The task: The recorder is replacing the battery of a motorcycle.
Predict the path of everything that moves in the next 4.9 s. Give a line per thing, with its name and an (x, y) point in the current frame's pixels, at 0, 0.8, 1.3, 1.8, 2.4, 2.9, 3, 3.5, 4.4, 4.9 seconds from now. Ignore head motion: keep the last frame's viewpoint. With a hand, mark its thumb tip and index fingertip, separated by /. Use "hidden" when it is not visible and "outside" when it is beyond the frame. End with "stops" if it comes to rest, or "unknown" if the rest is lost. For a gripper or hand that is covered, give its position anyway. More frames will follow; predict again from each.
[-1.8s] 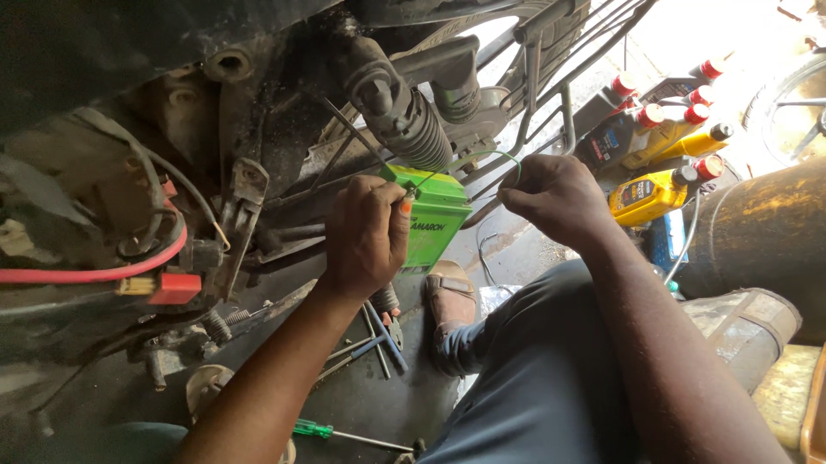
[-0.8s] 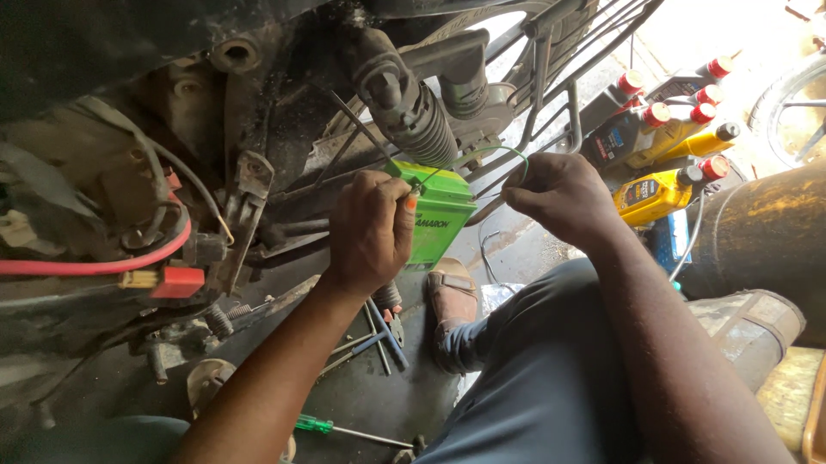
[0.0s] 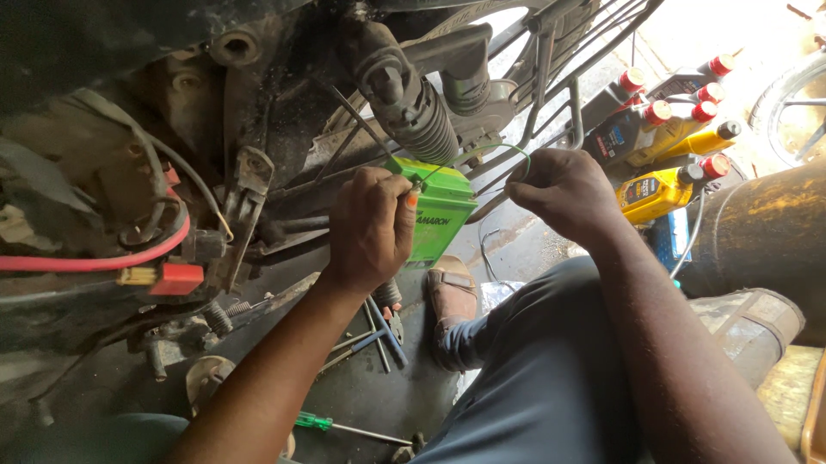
right hand: (512, 190)/(518, 188) (512, 187)/(522, 188) (513, 191)/(516, 189) (511, 194)/(520, 191) (503, 200)/(510, 196) (498, 201)/(509, 199) (500, 202)/(507, 199) (501, 203)/(507, 198) (510, 194)/(522, 193) (494, 195)/(505, 189)

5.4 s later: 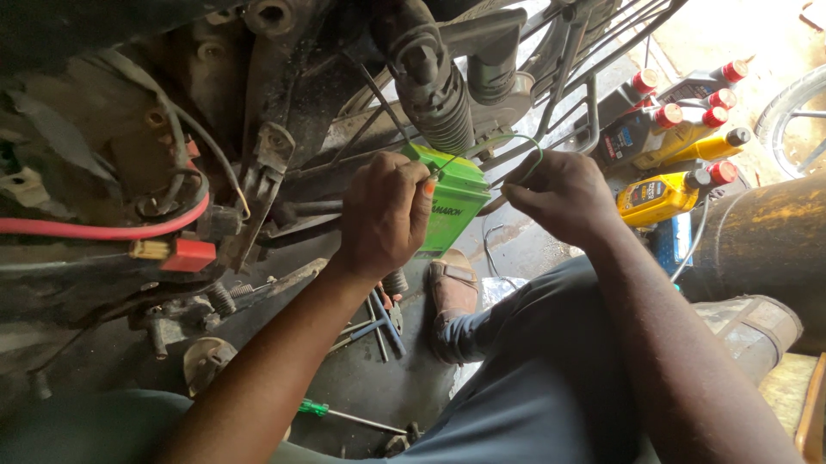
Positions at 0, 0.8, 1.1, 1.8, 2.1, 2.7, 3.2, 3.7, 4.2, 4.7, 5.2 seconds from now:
right hand: (509, 190)/(517, 184) (512, 191)/(522, 185) (526, 198)/(536, 193) (523, 193)/(540, 191) (520, 192)/(538, 189) (522, 192)/(537, 189) (522, 194)/(531, 187) (524, 189)/(539, 185) (524, 189)/(536, 185) stops

